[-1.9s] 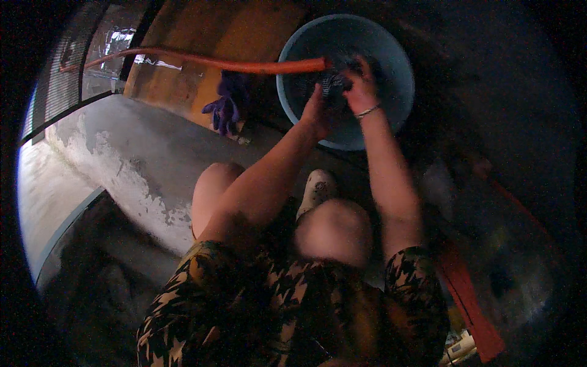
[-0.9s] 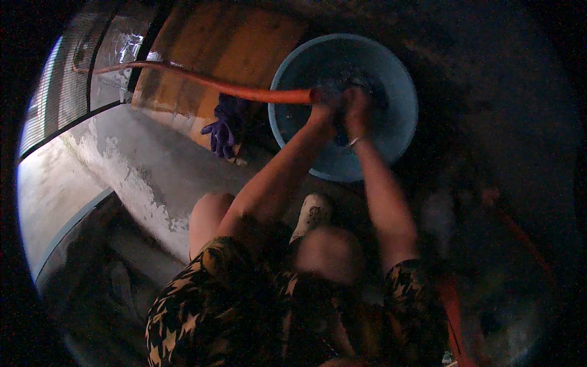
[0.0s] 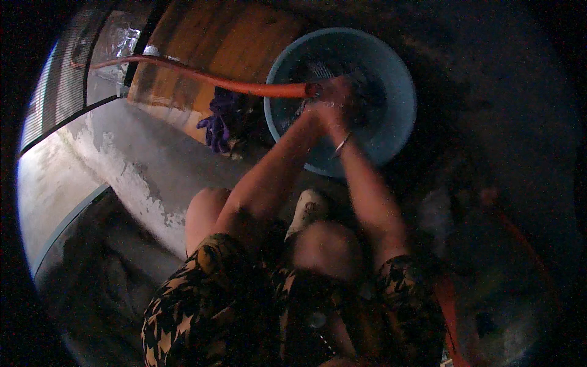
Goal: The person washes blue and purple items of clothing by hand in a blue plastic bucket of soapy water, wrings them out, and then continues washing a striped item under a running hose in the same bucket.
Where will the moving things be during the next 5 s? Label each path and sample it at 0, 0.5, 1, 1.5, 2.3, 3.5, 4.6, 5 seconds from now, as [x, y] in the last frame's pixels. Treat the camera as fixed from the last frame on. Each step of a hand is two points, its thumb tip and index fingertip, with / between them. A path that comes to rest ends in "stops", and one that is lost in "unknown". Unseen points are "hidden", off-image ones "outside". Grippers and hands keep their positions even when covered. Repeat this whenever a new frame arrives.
blue and white striped garment: [332, 86] [341, 95] [336, 95] [339, 94] [424, 100] [322, 101] [331, 98] [318, 107]
left hand: [330, 93]/[334, 96] [315, 82]/[331, 85] [319, 88]/[334, 93] [327, 98]/[334, 99] [329, 102]/[334, 109] [303, 90]/[320, 92] [334, 96]/[328, 85] [297, 91]/[309, 94]
right hand: [306, 93]/[318, 80] [372, 91]/[372, 91] [343, 100]/[360, 83] [324, 103]/[338, 93] [551, 87]/[523, 59] [310, 136]/[317, 107] [340, 113]/[355, 86] [299, 143]/[299, 122]

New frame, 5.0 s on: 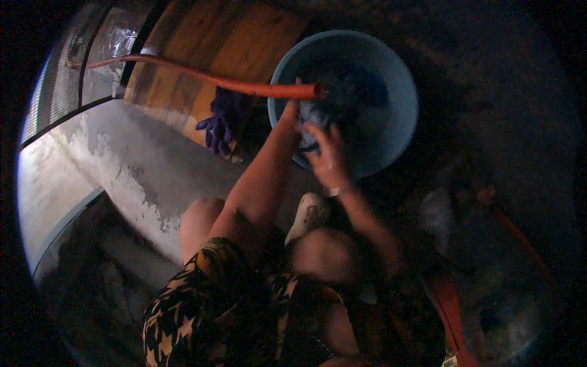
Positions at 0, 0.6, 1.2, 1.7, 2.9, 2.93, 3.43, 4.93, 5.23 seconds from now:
blue and white striped garment: [328, 106] [337, 95] [352, 100] [355, 114] [343, 105] [353, 103] [333, 125] [349, 120] [347, 118]
left hand: [307, 90]/[318, 94] [341, 97]/[344, 97] [350, 102]/[351, 96] [343, 94]/[347, 97] [347, 102]/[349, 103] [348, 99]/[351, 101] [339, 97]/[341, 95] [332, 86]/[328, 89] [321, 93]/[319, 92]
right hand: [309, 142]/[309, 120] [339, 88]/[343, 92] [358, 103]/[369, 81] [348, 103]/[353, 93] [341, 111]/[347, 103] [346, 101]/[353, 94] [358, 119]/[363, 102] [361, 89]/[366, 89] [355, 102]/[368, 91]

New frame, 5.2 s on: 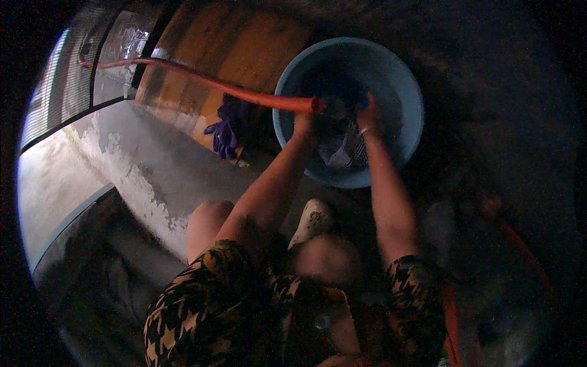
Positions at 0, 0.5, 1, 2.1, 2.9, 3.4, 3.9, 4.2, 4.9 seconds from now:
blue and white striped garment: [338, 124] [321, 125] [327, 107] [333, 103] [311, 132] [348, 96] [333, 130] [328, 111] [331, 117]
left hand: [309, 99]/[308, 98] [328, 108]/[330, 111] [299, 110]/[286, 104] [327, 122]/[319, 102] [330, 137]/[329, 119] [306, 89]/[325, 101] [326, 106]/[336, 115] [297, 98]/[322, 103] [320, 109]/[322, 107]
right hand: [345, 107]/[359, 95] [317, 108]/[334, 100] [344, 114]/[359, 104] [351, 124]/[352, 104] [305, 150]/[319, 131] [374, 103]/[375, 90] [358, 109]/[355, 99] [327, 122]/[339, 98] [328, 112]/[339, 100]

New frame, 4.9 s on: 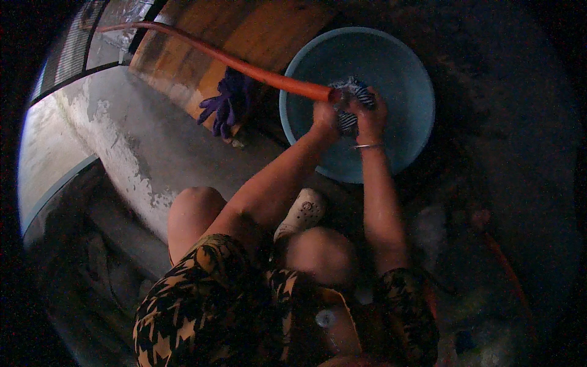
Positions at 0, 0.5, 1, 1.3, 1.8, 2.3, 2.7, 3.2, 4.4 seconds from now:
blue and white striped garment: [349, 104] [340, 113] [342, 109] [362, 107] [356, 109] [342, 111] [361, 124] [454, 135] [466, 151]
left hand: [340, 93]/[341, 92] [343, 109]/[353, 95] [344, 98]/[349, 95] [327, 75]/[340, 79] [332, 76]/[351, 81] [338, 84]/[351, 91] [349, 91]/[354, 92] [386, 102]/[385, 103] [437, 89]/[413, 59]
right hand: [348, 98]/[360, 88] [329, 139]/[327, 115] [339, 104]/[349, 92] [391, 91]/[375, 82] [377, 103]/[381, 81] [331, 116]/[347, 98] [368, 120]/[374, 103] [463, 159]/[505, 142] [483, 166]/[462, 138]

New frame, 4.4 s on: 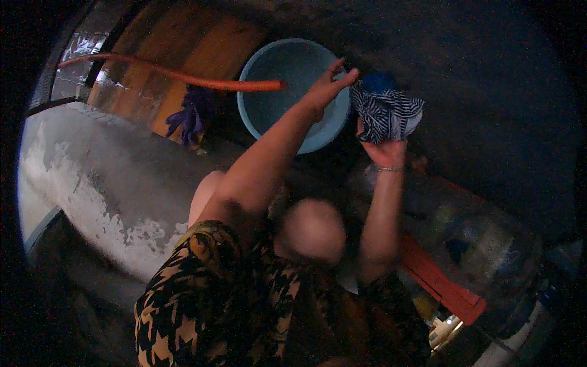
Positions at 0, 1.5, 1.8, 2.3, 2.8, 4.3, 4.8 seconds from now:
blue and white striped garment: [385, 110] [249, 99] [249, 103] [249, 99] [270, 90] stops
purple fabric gloves: [191, 116] [191, 116] [199, 114] [200, 106] [322, 120] [312, 109] [307, 114]
left hand: [357, 76]/[339, 62] [220, 130]/[217, 129] [204, 121]/[198, 106] [190, 106]/[201, 98] [305, 111]/[313, 115] [296, 96]/[301, 99] [303, 103]/[308, 107]
right hand: [398, 114]/[380, 103] [245, 87]/[264, 60] [252, 109]/[252, 82] [256, 98]/[261, 71] [343, 110]/[347, 104] [331, 102]/[333, 100] [294, 122]/[300, 121]

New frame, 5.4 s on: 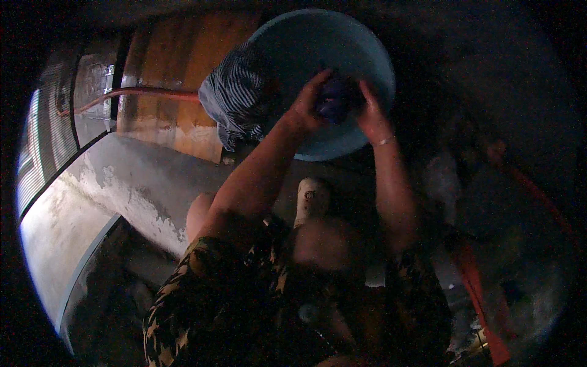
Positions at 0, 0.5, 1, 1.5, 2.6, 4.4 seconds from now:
purple fabric gloves: [337, 97] [335, 82] [301, 89] [336, 87] [329, 85] [324, 84]
left hand: [329, 73]/[341, 77] [322, 80]/[328, 81] [313, 85]/[324, 87] [325, 76]/[333, 78] [317, 77]/[327, 77] [312, 87]/[317, 89]
right hand: [358, 92]/[355, 81] [357, 92]/[362, 79] [300, 92]/[312, 88] [342, 87]/[347, 80] [344, 89]/[348, 78] [344, 85]/[352, 77]

